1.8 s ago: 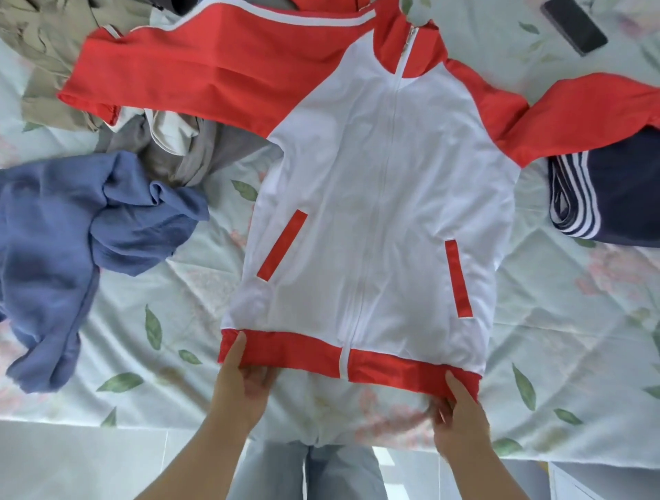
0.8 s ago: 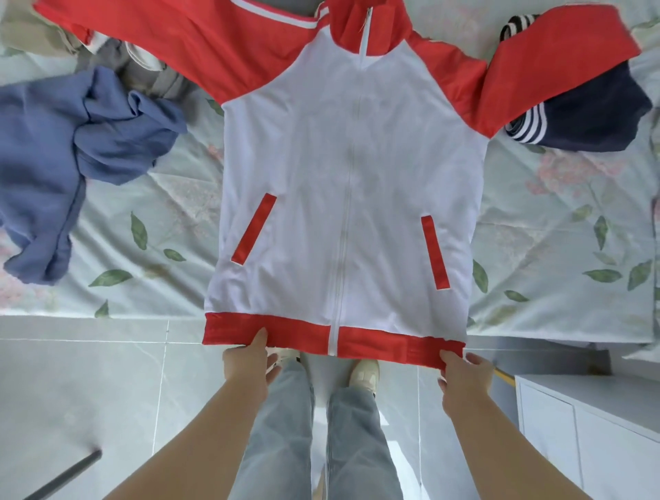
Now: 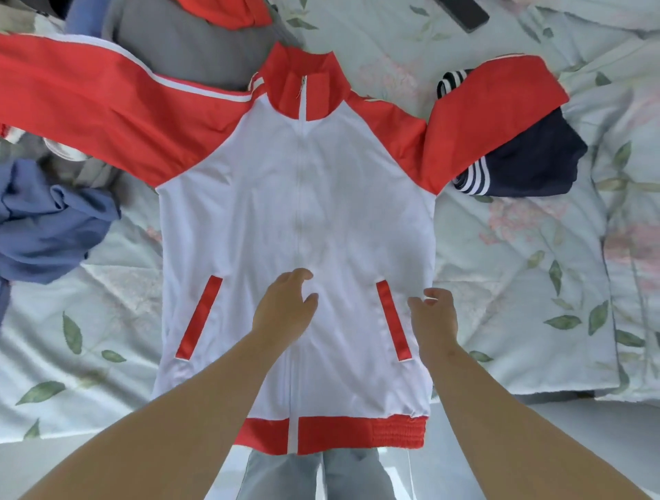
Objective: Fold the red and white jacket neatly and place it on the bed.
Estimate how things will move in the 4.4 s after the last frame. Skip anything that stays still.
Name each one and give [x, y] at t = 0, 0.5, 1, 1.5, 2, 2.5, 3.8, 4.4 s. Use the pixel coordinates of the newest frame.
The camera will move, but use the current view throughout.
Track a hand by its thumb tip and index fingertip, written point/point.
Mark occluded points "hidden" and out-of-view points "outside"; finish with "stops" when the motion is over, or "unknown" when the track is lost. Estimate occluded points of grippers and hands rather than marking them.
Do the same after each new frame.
red and white jacket: [299, 245] [299, 245] [299, 224] [296, 239] [300, 255] [302, 262] [295, 248] [317, 234]
left hand: [312, 287]/[309, 268] [383, 194]/[378, 163] [393, 187]/[377, 176] [381, 134]/[368, 146] [338, 157]/[333, 150] [267, 171]/[264, 166] [226, 143]/[225, 131] [394, 157]/[404, 148]
right hand: [413, 298]/[423, 288] [491, 166]/[503, 161] [525, 87]/[524, 83] [473, 181]/[485, 177] [460, 148]/[475, 150] [375, 181]/[368, 184] [428, 188]/[423, 176] [424, 193]/[429, 186]

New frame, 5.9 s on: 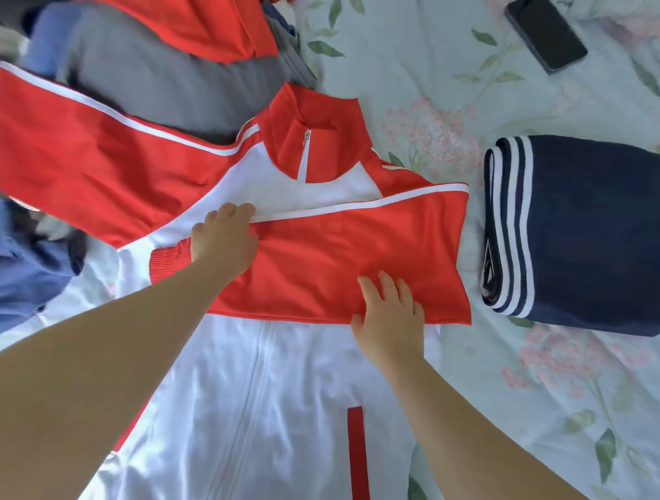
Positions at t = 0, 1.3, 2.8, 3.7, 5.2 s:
red and white jacket: [278, 320] [217, 309] [268, 308] [273, 309] [280, 314]
left hand: [252, 230]/[248, 206] outside [164, 213]/[153, 197] [198, 225]/[193, 198] [244, 391]/[255, 350]
right hand: [355, 308]/[362, 268] [205, 305]/[231, 268] [382, 226]/[377, 215] [409, 263]/[430, 251] [328, 389]/[342, 348]

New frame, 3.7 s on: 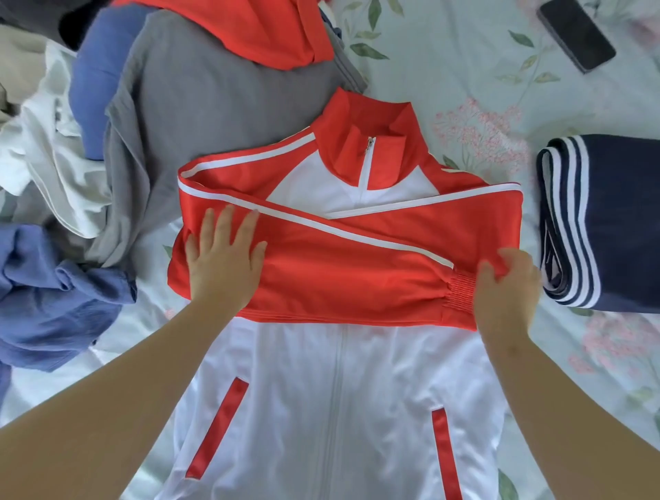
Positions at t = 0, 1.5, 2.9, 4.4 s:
red and white jacket: [345, 320] [347, 323] [351, 359] [351, 335]
left hand: [262, 240]/[250, 212] [321, 404]/[326, 362] [320, 473]/[321, 448] [261, 458]/[250, 418]
right hand: [482, 264]/[499, 250] [405, 393]/[413, 351] [437, 443]/[441, 415] [445, 368]/[453, 400]

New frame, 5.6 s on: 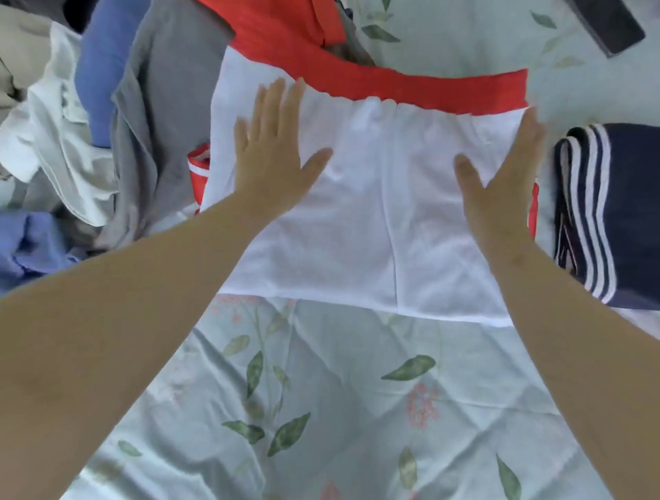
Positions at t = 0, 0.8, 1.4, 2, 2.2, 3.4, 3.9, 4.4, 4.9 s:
red and white jacket: [376, 196] [365, 223] [356, 371] [350, 370] [350, 362] [361, 369] [356, 380] [353, 407] [355, 356]
left hand: [321, 147]/[291, 84] [276, 318]/[304, 297] [259, 437]/[252, 395] [180, 389]/[171, 385] [196, 331]/[182, 327] [371, 303]/[386, 230] unknown
right hand: [458, 158]/[528, 119] [424, 322]/[395, 290] [418, 479]/[436, 429] [506, 441]/[510, 421] [486, 373]/[507, 346] [415, 450]/[410, 489] [359, 460]/[361, 455] [449, 471]/[436, 437] outside

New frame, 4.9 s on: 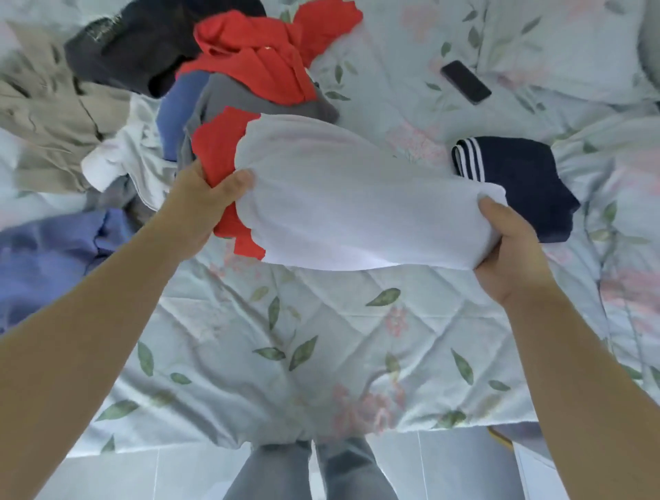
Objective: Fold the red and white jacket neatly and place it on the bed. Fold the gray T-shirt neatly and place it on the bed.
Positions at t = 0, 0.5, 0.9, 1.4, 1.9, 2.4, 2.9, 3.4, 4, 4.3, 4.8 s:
red and white jacket: [345, 196] [328, 351] [327, 349] [323, 339] [406, 274] [535, 299] [517, 305] stops
gray T-shirt: [263, 103] [263, 103] [263, 103] [263, 103] [263, 103] [263, 103] [263, 103] [263, 103] [263, 103] [263, 103] [179, 118]
left hand: [251, 168]/[249, 164] [261, 369]/[245, 376] [241, 341]/[231, 347] [251, 324]/[245, 333] [330, 246]/[327, 251] [471, 276]/[470, 281] [501, 296]/[485, 265] [478, 305]/[467, 277] [192, 292]/[184, 261] [161, 294]/[151, 258] [182, 215]/[177, 202]
right hand: [474, 197]/[462, 189] [392, 374]/[398, 377] [401, 328]/[404, 333] [389, 325]/[390, 333] [482, 268]/[479, 277] [597, 289]/[594, 294] [572, 301]/[591, 275] [501, 301]/[509, 274] [267, 283]/[274, 253] [244, 293]/[252, 263] [261, 281]/[268, 253]

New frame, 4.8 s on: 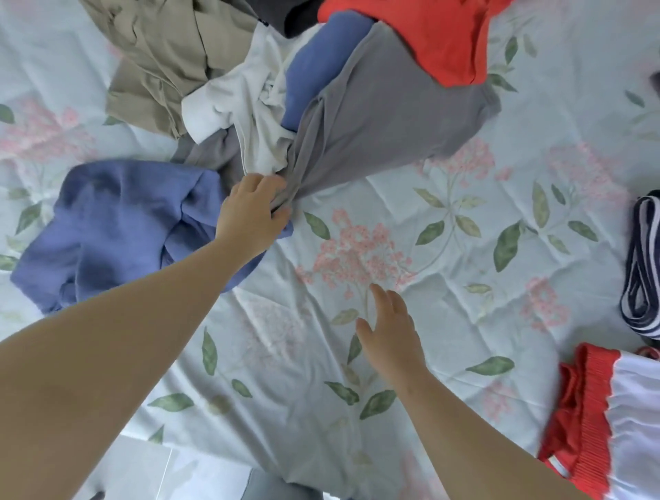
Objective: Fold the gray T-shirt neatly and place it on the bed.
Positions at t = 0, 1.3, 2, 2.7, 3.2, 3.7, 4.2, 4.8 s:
gray T-shirt: [382, 119] [393, 298] [397, 337] [440, 294] [364, 266] [432, 212] [390, 295] [405, 278]

